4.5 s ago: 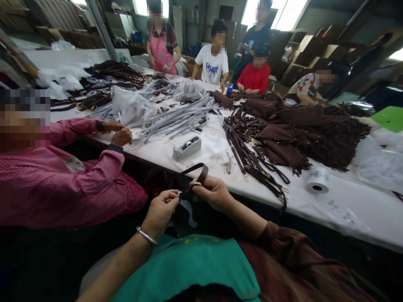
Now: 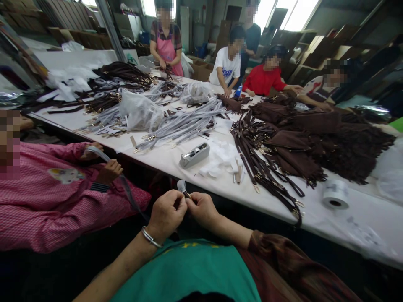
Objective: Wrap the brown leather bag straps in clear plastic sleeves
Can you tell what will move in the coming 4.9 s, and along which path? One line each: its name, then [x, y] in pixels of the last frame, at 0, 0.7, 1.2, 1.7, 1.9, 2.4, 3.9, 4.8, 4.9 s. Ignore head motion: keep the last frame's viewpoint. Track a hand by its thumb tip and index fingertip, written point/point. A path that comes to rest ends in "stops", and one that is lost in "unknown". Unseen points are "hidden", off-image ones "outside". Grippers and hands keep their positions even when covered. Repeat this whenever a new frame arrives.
brown leather strap with gold clasps: [186, 195] [186, 198] [187, 201] [186, 210] [185, 208] [191, 202] [188, 209] [200, 208] [207, 208]
clear plastic sleeve: [181, 186] [184, 188] [173, 185] [182, 214] [182, 201] [172, 192] [157, 233] [187, 234] [183, 237]
left hand: [182, 199]/[183, 202] [180, 195]/[179, 199] [185, 201]/[185, 208] [179, 204]/[180, 209] [179, 206]/[180, 212] unknown
right hand: [186, 200]/[188, 208] [186, 204]/[187, 209] [192, 206]/[192, 207] [185, 206]/[185, 210] [183, 208]/[185, 211] [188, 195]/[189, 200] [204, 214]/[201, 213] [220, 211]/[214, 207] [233, 209]/[228, 203]

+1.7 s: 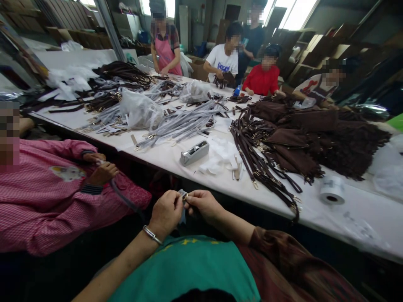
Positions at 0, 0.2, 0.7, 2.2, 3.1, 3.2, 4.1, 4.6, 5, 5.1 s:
brown leather strap with gold clasps: [186, 201] [186, 200] [192, 194] [189, 201] [200, 199] [207, 200] [236, 193] [259, 199] [269, 198] [278, 197]
clear plastic sleeve: [183, 206] [183, 194] [173, 184] [159, 223] [188, 223] [184, 226] [234, 223] [210, 231] [197, 229] [197, 228]
right hand: [185, 197]/[186, 201] [184, 199]/[186, 203] [188, 187]/[190, 193] [204, 205]/[202, 205] [219, 202]/[214, 199] [232, 199]/[227, 195] [242, 188]/[235, 177] [308, 212]/[296, 206] [362, 212]/[345, 205] [397, 198]/[376, 187]

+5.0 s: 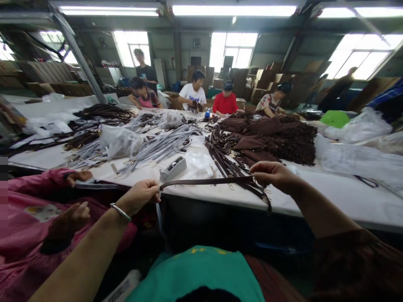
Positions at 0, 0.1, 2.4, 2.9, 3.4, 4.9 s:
brown leather strap with gold clasps: [207, 181] [209, 178] [165, 132] hidden hidden hidden
clear plastic sleeve: [160, 220] [159, 219] [165, 132] hidden hidden hidden
pile of empty clear plastic sleeves: [198, 166] [198, 166] [198, 166] [198, 166] [195, 170] [195, 148]
left hand: [164, 189]/[158, 193] [167, 191]/[162, 195] [134, 140]/[129, 143] unknown
right hand: [254, 174]/[251, 173] [256, 159]/[253, 157] [197, 135]/[196, 134] [202, 158]/[200, 159] [203, 160]/[205, 161] [206, 150]/[208, 149]

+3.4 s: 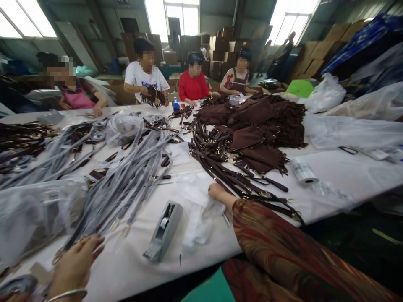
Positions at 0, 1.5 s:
pile of empty clear plastic sleeves: [200, 211] [187, 175]
left hand: [101, 233]/[98, 238] [199, 216]/[198, 207]
right hand: [206, 191]/[208, 191] [205, 173]/[205, 170]

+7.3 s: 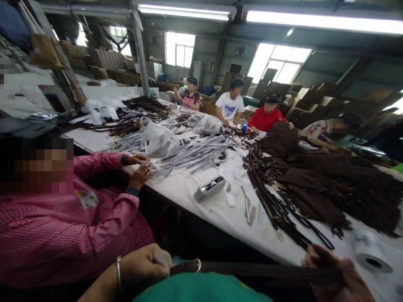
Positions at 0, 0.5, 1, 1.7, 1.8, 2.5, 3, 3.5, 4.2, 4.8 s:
brown leather strap with gold clasps: [252, 269] [232, 267] [233, 259] [232, 248] [233, 252] [238, 269] [243, 273] [255, 248] [243, 239] [253, 268]
clear plastic sleeve: [161, 260] [204, 253] [213, 254] [211, 251] [214, 254] [225, 267] [223, 270] [217, 240] [226, 248] [208, 233]
left hand: [169, 277]/[163, 283] [218, 260]/[206, 265] [230, 233]/[217, 235] [224, 257]/[217, 264] [229, 262]/[223, 268] [236, 282]/[227, 285] [237, 283]/[229, 289] [217, 237]/[218, 240] [227, 247]/[235, 264] [210, 230]/[205, 237]

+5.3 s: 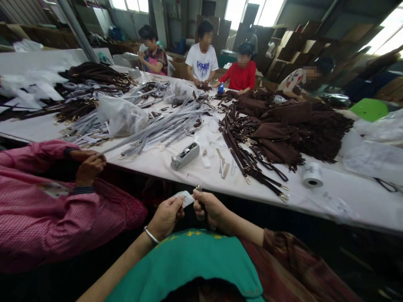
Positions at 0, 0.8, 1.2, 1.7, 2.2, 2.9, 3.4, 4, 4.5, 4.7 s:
brown leather strap with gold clasps: [202, 206] [210, 189] [202, 188] [193, 204] [194, 204] [193, 206] [191, 205] [188, 206] [193, 202] [191, 204]
clear plastic sleeve: [184, 199] [190, 194] [187, 196] [171, 189] [178, 191] [178, 190] [183, 193] [167, 187] stops
right hand: [195, 192]/[194, 199] [198, 186]/[203, 190] [191, 191]/[195, 196] [190, 204]/[186, 211] [190, 206]/[190, 213] [190, 206]/[194, 215] [187, 201]/[190, 213] [204, 227]/[195, 217] [204, 218]/[200, 219] [201, 219]/[196, 220]

